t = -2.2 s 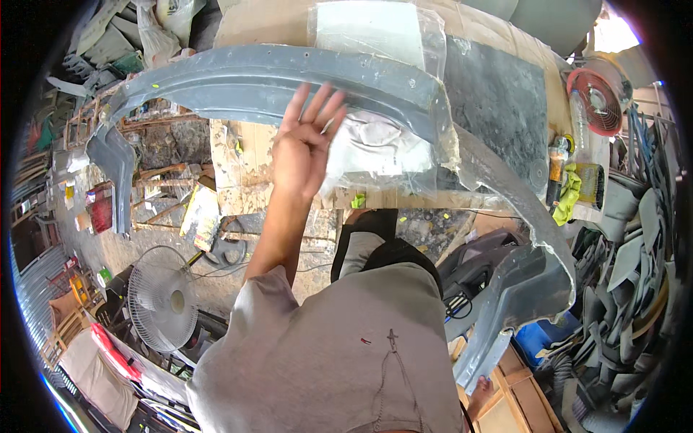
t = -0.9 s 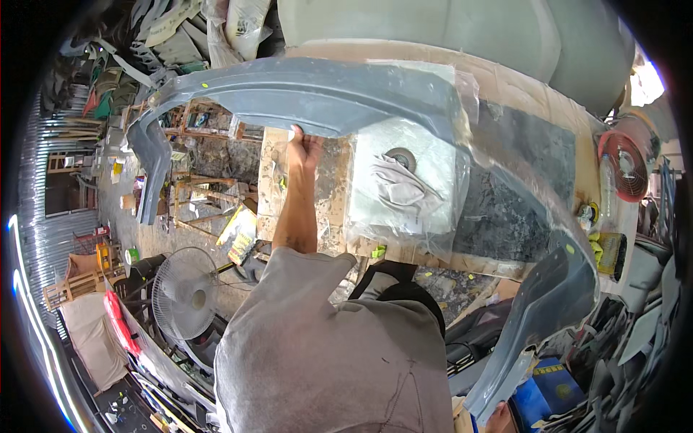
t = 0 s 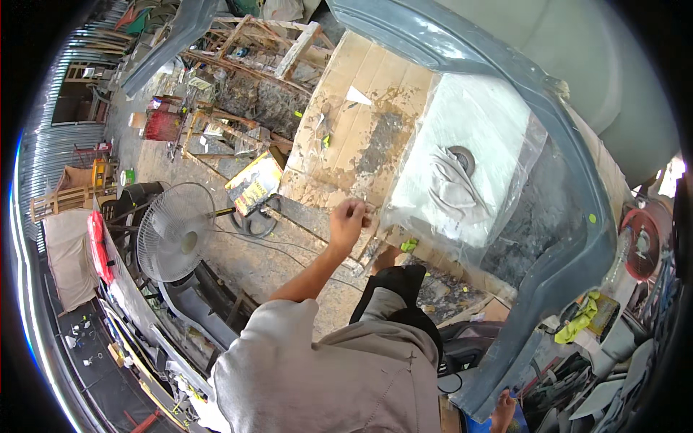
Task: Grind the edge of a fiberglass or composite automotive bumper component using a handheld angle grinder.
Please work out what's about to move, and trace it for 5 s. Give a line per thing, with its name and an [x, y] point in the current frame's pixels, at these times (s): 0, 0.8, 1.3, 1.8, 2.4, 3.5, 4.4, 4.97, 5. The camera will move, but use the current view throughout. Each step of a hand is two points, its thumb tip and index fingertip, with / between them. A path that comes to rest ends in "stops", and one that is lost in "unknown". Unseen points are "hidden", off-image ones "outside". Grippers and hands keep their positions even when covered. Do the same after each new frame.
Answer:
gray fiberglass bumper: [455, 45] [547, 307] [479, 355] [532, 388] stops
left hand: [364, 202]/[367, 204] [268, 341]/[267, 339] [262, 316]/[268, 302] [255, 321]/[255, 316] [366, 359]/[372, 347] [380, 359]/[384, 358] [362, 404]/[362, 400] [380, 398]/[377, 394] [381, 399]/[378, 394]
right hand: [506, 390]/[498, 403] [434, 376]/[429, 377] [435, 394]/[432, 387] [359, 407]/[357, 407] [465, 404]/[464, 400] [567, 301]/[579, 297] [563, 293]/[578, 292] stops

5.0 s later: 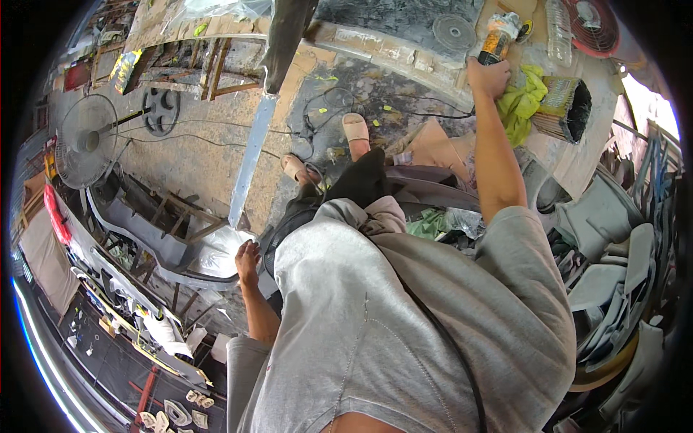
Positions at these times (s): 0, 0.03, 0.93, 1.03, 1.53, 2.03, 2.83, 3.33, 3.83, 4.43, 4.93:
orange angle grinder: [496, 42] [496, 43] [495, 42] [495, 43] [496, 43] [496, 43] [498, 39] [501, 105] [280, 273] [284, 322] [298, 329]
left hand: [249, 242]/[252, 240] [251, 243]/[253, 240] [252, 237]/[254, 233] [252, 237]/[254, 234] [250, 232]/[255, 233] [250, 232]/[255, 233] [248, 246]/[250, 242] [251, 270]/[255, 269] [189, 236]/[188, 223] [272, 299]/[280, 292] [271, 306]/[289, 301]
right hand: [472, 58]/[503, 65] [472, 58]/[502, 65] [474, 56]/[502, 66] [474, 56]/[502, 66] [472, 55]/[501, 66] [472, 55]/[502, 64] [479, 57]/[501, 64] [487, 125]/[492, 116] [298, 277]/[307, 257] [303, 298]/[316, 281] [311, 309]/[322, 299]

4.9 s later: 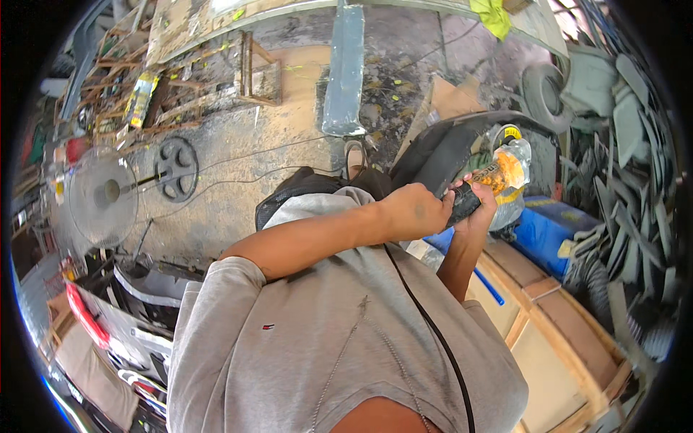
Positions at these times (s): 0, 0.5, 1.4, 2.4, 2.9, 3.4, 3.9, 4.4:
orange angle grinder: [491, 180] [410, 247] [437, 190] [405, 175] [392, 182] [375, 194] [380, 191] [388, 183]
left hand: [426, 223]/[447, 196] [342, 294]/[362, 252] [388, 273]/[400, 247] [216, 228]/[220, 230] [218, 179]/[221, 180] [310, 245]/[312, 247] [287, 249]/[308, 255] [399, 374]/[398, 366]
right hand: [476, 186]/[477, 172] [402, 254]/[408, 228] [405, 213]/[420, 184] [396, 203]/[398, 180] [377, 209]/[383, 191] [359, 214]/[363, 200] [364, 207]/[368, 198] [373, 206]/[378, 192]

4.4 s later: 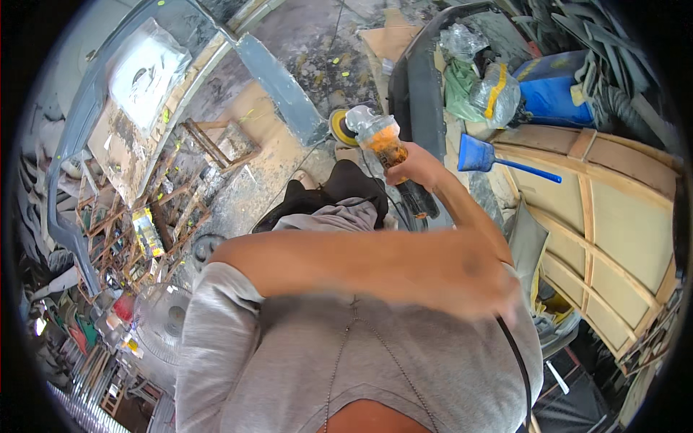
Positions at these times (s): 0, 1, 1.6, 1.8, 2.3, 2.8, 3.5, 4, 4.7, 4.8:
gray fiberglass bumper: [251, 52] [258, 63] [266, 74] [267, 76] [264, 69] [267, 73] [255, 60] [263, 68] [258, 60] [259, 60]
orange angle grinder: [387, 149] [380, 149] [391, 148] [385, 147] [381, 149] [384, 146] [389, 149] [379, 142] [353, 98] [350, 93]
left hand: [496, 312]/[493, 305] [297, 131]/[305, 134] [298, 131]/[305, 137] [297, 131]/[305, 138] [297, 130]/[305, 138] [297, 131]/[305, 137] [296, 132]/[301, 140] [299, 132]/[306, 141] [309, 128]/[314, 139] [309, 128]/[313, 139]
right hand: [389, 177]/[385, 163] [387, 178]/[380, 156] [396, 174]/[388, 157] [393, 175]/[384, 158] [390, 178]/[382, 159] [392, 174]/[383, 155] [397, 174]/[388, 156] [388, 168]/[378, 148] [364, 127]/[356, 113] [360, 121]/[353, 108]

